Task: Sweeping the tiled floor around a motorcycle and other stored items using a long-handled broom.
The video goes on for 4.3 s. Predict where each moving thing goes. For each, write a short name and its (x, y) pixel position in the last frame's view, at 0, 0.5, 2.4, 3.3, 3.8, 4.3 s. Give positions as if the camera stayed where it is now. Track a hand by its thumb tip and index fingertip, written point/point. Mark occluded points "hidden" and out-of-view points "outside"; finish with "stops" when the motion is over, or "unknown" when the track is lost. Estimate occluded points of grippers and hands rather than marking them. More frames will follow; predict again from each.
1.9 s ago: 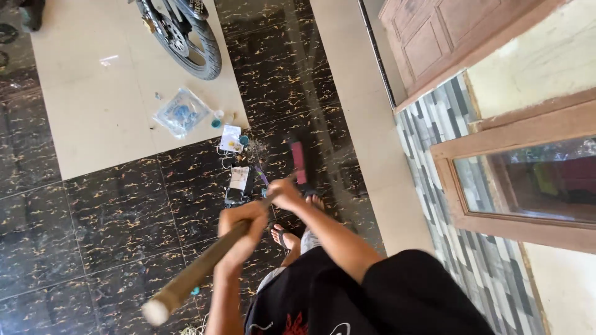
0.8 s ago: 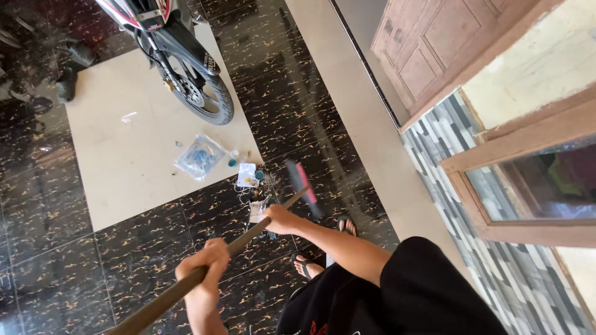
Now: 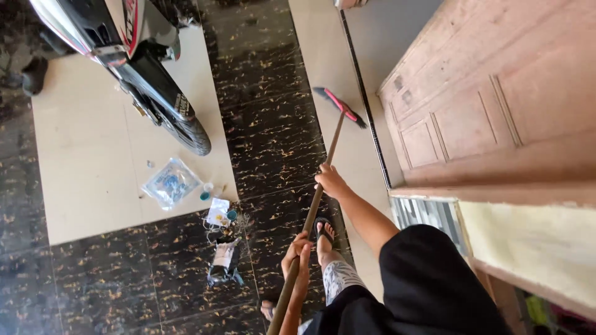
long-handled broom with pink head: (316, 202) (316, 206) (283, 309) (183, 275) (253, 152) (209, 209)
left hand: (306, 244)/(309, 251) (301, 239)/(301, 248) outside outside (217, 176)/(216, 188) (179, 213)/(183, 210)
right hand: (313, 188)/(320, 184) (314, 194)/(323, 192) (305, 282)/(308, 281) (196, 254)/(204, 259) (263, 145)/(276, 139) (218, 204)/(231, 199)

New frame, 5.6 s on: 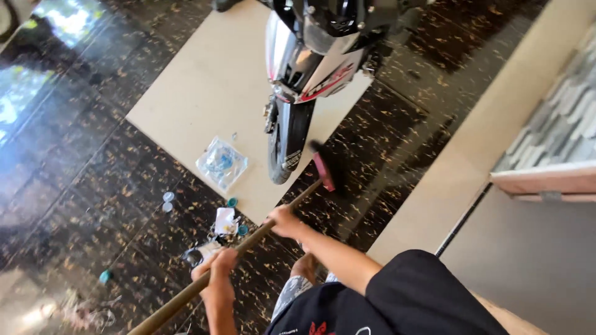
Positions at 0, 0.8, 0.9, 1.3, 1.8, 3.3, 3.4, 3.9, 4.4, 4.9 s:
long-handled broom with pink head: (261, 233) (328, 250) (315, 251) (197, 278) (294, 278) (246, 254) (220, 254) (242, 244) (318, 198) (354, 130)
left hand: (229, 251)/(237, 253) (308, 272)/(311, 279) (295, 278)/(295, 285) (156, 322)/(158, 323) (251, 299)/(260, 294) (221, 277)/(226, 276) (197, 279)/(200, 281) (197, 266)/(201, 262) (287, 201)/(283, 212) (340, 117)/(333, 130)
right hand: (263, 222)/(267, 224) (331, 230)/(342, 232) (319, 231)/(329, 233) (210, 258)/(217, 260) (318, 263)/(319, 263) (263, 235)/(263, 234) (231, 234)/(239, 240) (254, 226)/(265, 231) (329, 192)/(335, 198) (365, 138)/(363, 140)

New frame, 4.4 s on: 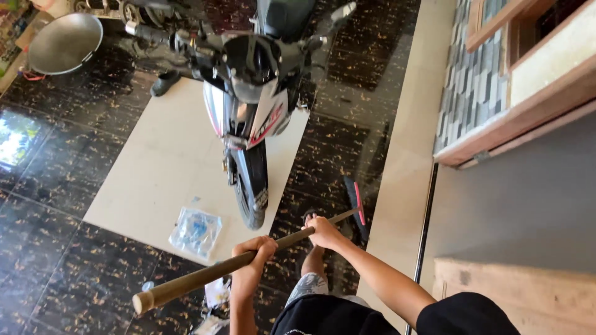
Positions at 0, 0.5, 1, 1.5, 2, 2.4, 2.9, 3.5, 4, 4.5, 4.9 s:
long-handled broom with pink head: (296, 237) (311, 170) (340, 126) (334, 125) (327, 120) (312, 142) (302, 156) (304, 145) (297, 180) (305, 173) (305, 183)
left hand: (270, 245)/(269, 256) (298, 160)/(295, 172) (349, 119)/(345, 122) (344, 98)/(343, 104) (338, 103)/(341, 108) (320, 122)/(325, 129) (312, 146)/(315, 147) (315, 141)/(319, 147) (305, 172)/(313, 178) (313, 162)/(318, 164) (308, 175)/(316, 177)
right hand: (304, 230)/(311, 235) (322, 175)/(321, 177) (333, 134)/(340, 132) (326, 146)/(332, 144) (317, 137)/(322, 133) (304, 158)/(309, 154) (297, 166)/(300, 163) (296, 152)/(301, 147) (292, 194)/(297, 188) (300, 184)/(302, 181) (299, 197)/(303, 191)

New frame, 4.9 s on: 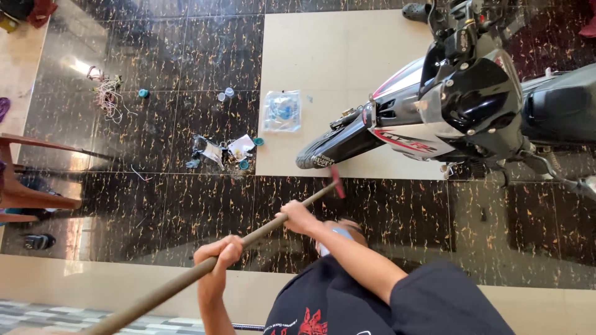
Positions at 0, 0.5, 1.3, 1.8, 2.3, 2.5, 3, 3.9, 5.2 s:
long-handled broom with pink head: (270, 227) (276, 227) (248, 182) (172, 108) (184, 108) (170, 80) (182, 98) (209, 90) (231, 67)
left hand: (236, 244)/(238, 251) (253, 230)/(252, 235) (215, 167)/(213, 170) (126, 83)/(110, 85) (155, 68)/(143, 80) (130, 36)/(122, 49) (155, 55)/(149, 67) (180, 54)/(179, 64) (194, 24)/(195, 33)
right hand: (277, 217)/(286, 219) (287, 220)/(289, 220) (268, 184)/(270, 190) (201, 114)/(204, 126) (211, 119)/(212, 127) (199, 94)/(199, 104) (209, 110)/(208, 120) (232, 102)/(233, 110) (252, 90)/(252, 90)

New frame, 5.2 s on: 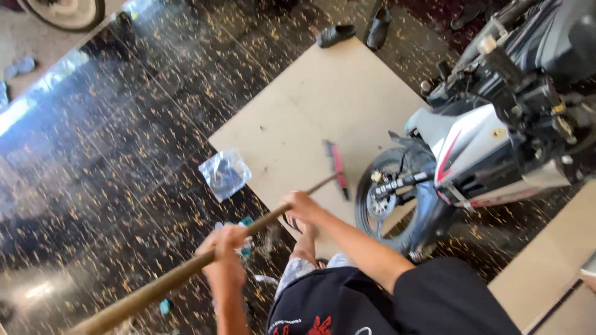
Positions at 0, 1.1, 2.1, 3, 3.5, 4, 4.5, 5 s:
long-handled broom with pink head: (268, 219) (308, 162) (465, 72) (483, 2) (486, 1) (460, 19) (483, 13) (456, 22)
left hand: (230, 228)/(240, 236) (272, 157)/(275, 180) (502, 16)/(488, 40) outside outside outside outside outside
right hand: (284, 210)/(283, 210) (312, 158)/(313, 157) (441, 94)/(442, 97) (451, 23)/(458, 19) (457, 25)/(456, 28) (428, 52)/(433, 52) (456, 32)/(458, 30) (435, 46)/(437, 47)

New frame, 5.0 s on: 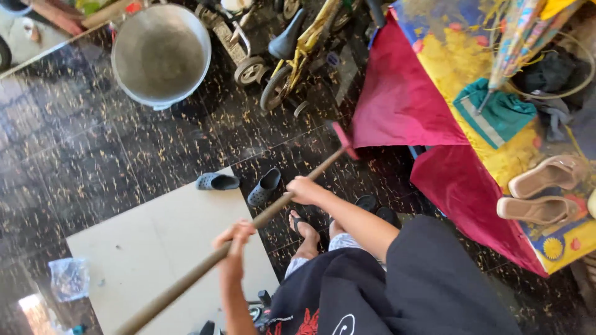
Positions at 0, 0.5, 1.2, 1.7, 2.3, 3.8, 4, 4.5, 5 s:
long-handled broom with pink head: (275, 208) (296, 224) (345, 224) (335, 226) (325, 221) (351, 200) (344, 192) (306, 209) (280, 225)
left hand: (246, 230)/(248, 240) (283, 244)/(283, 249) (332, 246)/(332, 248) (314, 243)/(316, 244) (314, 238)/(305, 246) (349, 216)/(351, 227) (342, 203)/(340, 214) (299, 226)/(300, 232) (254, 254)/(257, 256)
right hand: (289, 197)/(292, 196) (304, 211)/(307, 209) (350, 212)/(356, 213) (345, 217)/(350, 215) (329, 205)/(335, 209) (348, 193)/(356, 189) (343, 186)/(351, 183) (313, 203)/(317, 201) (293, 215)/(293, 214)

